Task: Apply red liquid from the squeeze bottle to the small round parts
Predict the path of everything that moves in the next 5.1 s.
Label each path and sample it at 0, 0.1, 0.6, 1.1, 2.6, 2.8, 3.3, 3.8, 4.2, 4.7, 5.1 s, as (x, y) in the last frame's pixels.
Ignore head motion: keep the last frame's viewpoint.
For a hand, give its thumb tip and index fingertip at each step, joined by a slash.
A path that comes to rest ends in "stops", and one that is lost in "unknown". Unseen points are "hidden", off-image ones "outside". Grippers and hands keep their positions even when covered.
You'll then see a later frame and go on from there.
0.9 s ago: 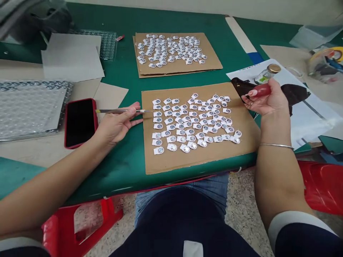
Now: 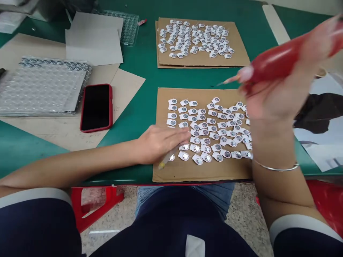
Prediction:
red squeeze bottle: (287, 59) (246, 82) (225, 94) (221, 96) (198, 113) (199, 113) (199, 112) (202, 110) (202, 111) (209, 108) (245, 86)
thin metal tool with yellow end: (171, 152) (174, 158) (178, 157) (176, 160) (180, 166) (180, 167) (179, 167) (178, 166) (178, 166) (177, 166) (173, 160)
left hand: (184, 144)/(193, 136) (181, 149)/(189, 142) (181, 145)/(188, 141) (181, 146)/(187, 142) (184, 151)/(187, 146) (184, 151)/(188, 146) (185, 150)/(187, 146) (184, 150)/(185, 147) (186, 150)/(186, 145) (184, 149)/(186, 145) (181, 147)/(181, 147)
right hand: (337, 26)/(277, 53) (262, 61)/(237, 79) (229, 82)/(217, 92) (218, 90)/(213, 97) (187, 116)/(191, 114) (187, 116)/(191, 115) (188, 113)/(192, 113) (188, 113)/(194, 110) (188, 113)/(195, 110) (194, 110)/(198, 110) (228, 91)/(236, 74)

